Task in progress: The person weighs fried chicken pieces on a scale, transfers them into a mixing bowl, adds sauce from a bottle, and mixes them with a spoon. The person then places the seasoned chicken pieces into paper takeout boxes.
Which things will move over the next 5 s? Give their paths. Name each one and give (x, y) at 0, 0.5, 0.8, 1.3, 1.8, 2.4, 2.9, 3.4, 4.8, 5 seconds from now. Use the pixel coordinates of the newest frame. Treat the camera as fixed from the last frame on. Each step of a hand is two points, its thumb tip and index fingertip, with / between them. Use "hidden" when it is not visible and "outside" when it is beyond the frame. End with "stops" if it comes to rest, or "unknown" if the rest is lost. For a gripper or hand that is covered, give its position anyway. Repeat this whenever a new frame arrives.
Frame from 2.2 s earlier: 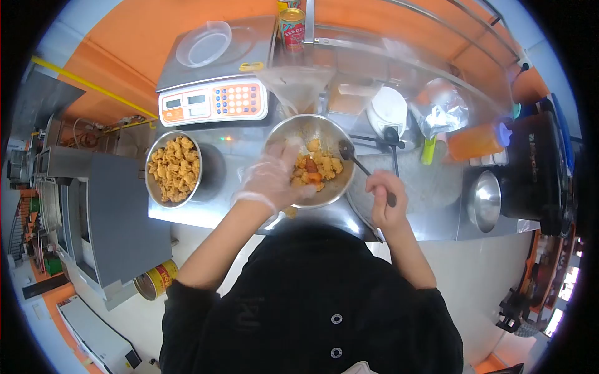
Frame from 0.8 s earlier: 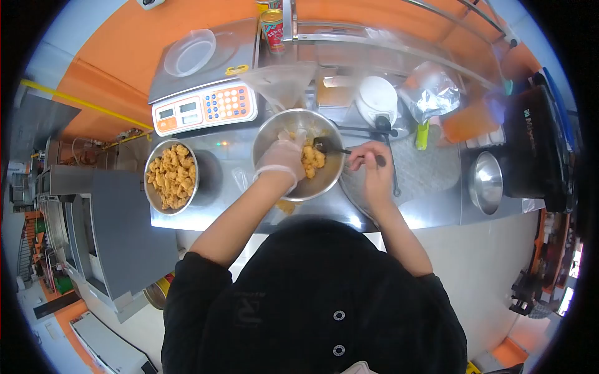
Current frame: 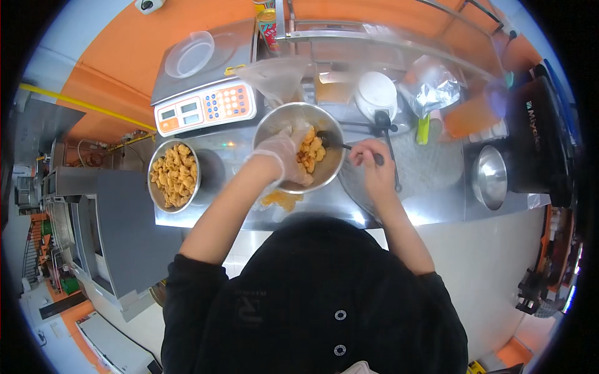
steel mixing bowl: (299, 148) (296, 136) (296, 138) (294, 145) (292, 143) (294, 148) (295, 149) (295, 148) (292, 146) (290, 145)
long black spoon: (347, 147) (345, 145) (346, 144) (344, 143) (341, 144) (334, 144) (341, 144) (340, 149) stops
sauced fried chicken pieces: (310, 151) (307, 139) (303, 144) (298, 152) (304, 147) (308, 153) (311, 148) (306, 149) (301, 149) (308, 149)
left hand: (303, 164)/(301, 121) (309, 143)/(294, 119) (303, 148)/(293, 123) (294, 139)/(295, 118) (302, 145)/(300, 117) (300, 161)/(293, 133) (299, 156)/(302, 125) (297, 157)/(296, 121) (288, 158)/(290, 122) (300, 154)/(297, 119)
right hand: (365, 151)/(359, 144) (359, 159)/(349, 156) (360, 153)/(353, 148) (365, 148)/(358, 141) (356, 156)/(351, 154) (345, 152)/(341, 147) (355, 151)/(350, 146) (352, 155)/(347, 150) (352, 159)/(345, 153) (355, 160)/(350, 154)

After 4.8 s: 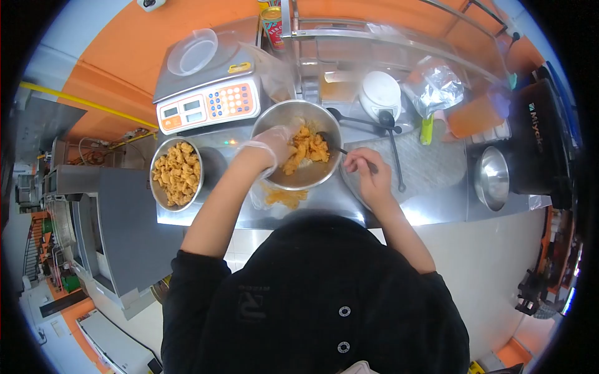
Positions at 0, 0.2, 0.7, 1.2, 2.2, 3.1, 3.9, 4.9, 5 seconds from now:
steel mixing bowl: (297, 145) (295, 144) (294, 143) (290, 143) (284, 140) (286, 141) (286, 140) (284, 140) (283, 144)
long black spoon: (344, 152) (347, 150) (347, 149) (343, 149) (335, 148) (331, 150) (345, 143) (333, 140) (335, 140)
sauced fried chicken pieces: (306, 148) (313, 148) (314, 143) (309, 151) (290, 144) (295, 147) (299, 144) (299, 149) (293, 155)
left hand: (292, 157)/(295, 121) (305, 153)/(302, 118) (313, 154)/(310, 129) (311, 153)/(305, 136) (292, 134)/(283, 107) (290, 153)/(282, 126) (289, 151)/(295, 125) (302, 149)/(296, 124) (298, 142)/(291, 118)
right hand: (357, 158)/(351, 153) (361, 160)/(356, 153) (361, 159)/(357, 153) (356, 159)/(351, 153) (366, 150)/(359, 142) (340, 168)/(334, 164) (359, 156)/(351, 152) (346, 149)/(337, 145) (347, 152)/(340, 144)

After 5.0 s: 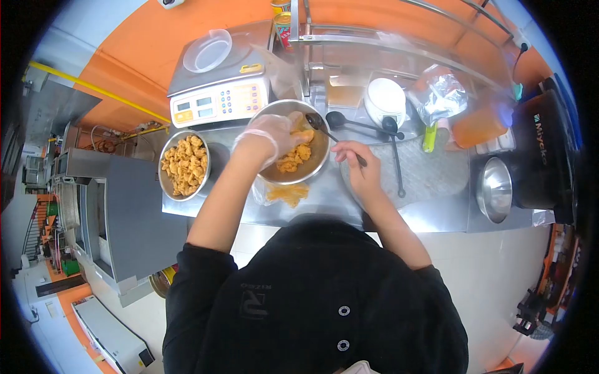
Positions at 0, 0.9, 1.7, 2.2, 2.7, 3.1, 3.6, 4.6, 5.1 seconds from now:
steel mixing bowl: (286, 142) (346, 194) (488, 281) (520, 305) (550, 261) (559, 254) (570, 233) (575, 211) hidden
long black spoon: (334, 139) (372, 219) (495, 300) (521, 317) (554, 270) (562, 262) (573, 237) hidden hidden
sauced fried chicken pieces: (295, 153) (357, 239) (506, 312) (525, 310) (555, 268) (563, 259) (573, 239) hidden hidden
left hand: (300, 140)/(296, 118) (359, 211)/(382, 209) (510, 305)/(511, 304) (534, 311)/(533, 313) (563, 270)/(563, 268) unknown
right hand: (346, 152)/(339, 144) (378, 235)/(381, 239) (493, 306)/(492, 306) (520, 320)/(518, 321) (552, 275)/(552, 276) (561, 265)/(561, 266) (573, 240)/(573, 240) unknown

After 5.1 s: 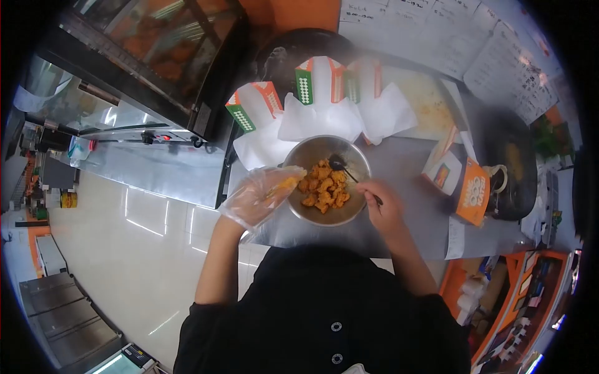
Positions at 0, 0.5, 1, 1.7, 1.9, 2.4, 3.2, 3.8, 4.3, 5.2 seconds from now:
long black spoon: (355, 180) (376, 183) (378, 184) (381, 178) (383, 180) (382, 180) (369, 178) (369, 179) (373, 185) (356, 189)
sauced fried chicken pieces: (324, 187) (339, 187) (338, 192) (347, 186) (344, 188) (347, 185) (319, 187) (319, 187) (334, 191) (318, 209)
left hand: (290, 190)/(299, 173) (329, 199)/(335, 165) (319, 196)/(336, 166) (337, 192)/(341, 163) (331, 189)/(341, 165) (340, 193)/(343, 171) (270, 139)/(267, 119) (261, 133)/(258, 119) (325, 204)/(330, 166) (313, 212)/(325, 192)
right hand: (365, 192)/(363, 186) (393, 194)/(388, 190) (394, 194)/(389, 189) (400, 190)/(394, 186) (403, 192)/(398, 186) (397, 192)/(392, 189) (390, 189)/(383, 186) (389, 192)/(383, 187) (390, 198)/(385, 192) (377, 194)/(372, 190)

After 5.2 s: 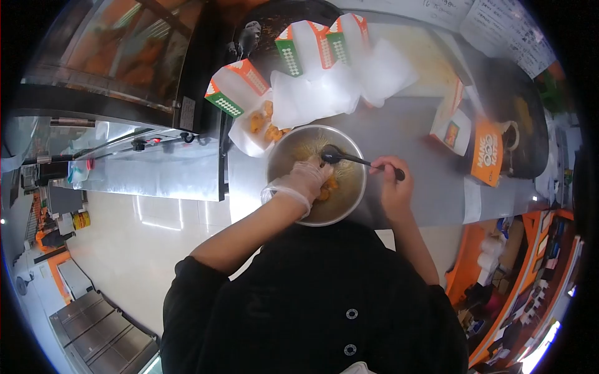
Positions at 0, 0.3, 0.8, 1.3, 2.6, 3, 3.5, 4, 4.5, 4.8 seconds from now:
long black spoon: (361, 162) (365, 161) (366, 165) (365, 164) (316, 213) (346, 210) (340, 208) (332, 196) (271, 132) (332, 173)
sauced fried chicken pieces: (325, 186) (332, 190) (272, 141) (265, 125) (271, 124) stops
left hand: (319, 190)/(329, 167) (327, 193)/(336, 174) (286, 161)/(283, 141) (252, 118)/(253, 98) (275, 169)/(277, 158) (267, 170)/(270, 158) (266, 168)/(271, 157) (225, 159)/(234, 148) (158, 171)/(166, 159) (166, 171)/(173, 162)
right hand: (385, 165)/(379, 160) (390, 165)/(384, 160) (393, 168)/(386, 163) (390, 168)/(384, 163) (332, 236)/(329, 232) (364, 234)/(372, 227) (359, 235)/(359, 225) (365, 227)/(367, 217) (262, 169)/(252, 156) (348, 214)/(360, 200)

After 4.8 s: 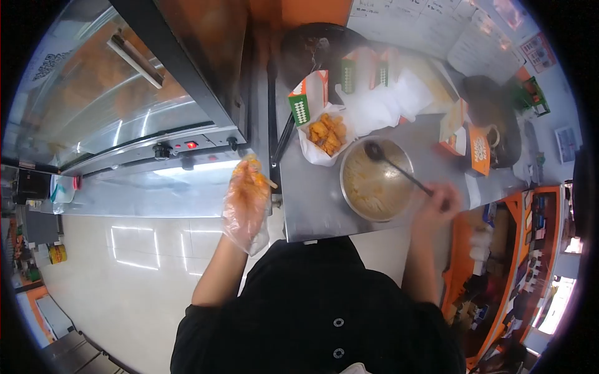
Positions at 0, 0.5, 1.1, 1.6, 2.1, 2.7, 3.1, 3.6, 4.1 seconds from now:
steel mixing bowl: (377, 179) (377, 179) (377, 179) (377, 179) (372, 184) (148, 298) (81, 281) (66, 292) (29, 231)
long black spoon: (401, 170) (401, 179) (401, 179) (401, 179) (409, 168) (138, 288) (68, 270) (58, 283) (23, 227)
left hand: (241, 169)/(248, 160) (269, 153)/(266, 165) (207, 206)/(224, 200) (323, 216)/(329, 202) (347, 199)/(346, 195) (153, 319)/(154, 312) (90, 298)/(91, 292) (73, 302)/(74, 300) (33, 239)/(34, 237)
right hand: (435, 192)/(441, 180) (300, 223)/(302, 206) (240, 212)/(236, 217) (434, 161)/(451, 150) (383, 204)/(370, 186) (114, 212)/(105, 204) (70, 224)/(67, 215) (35, 250)/(36, 250) (34, 231)/(36, 231)

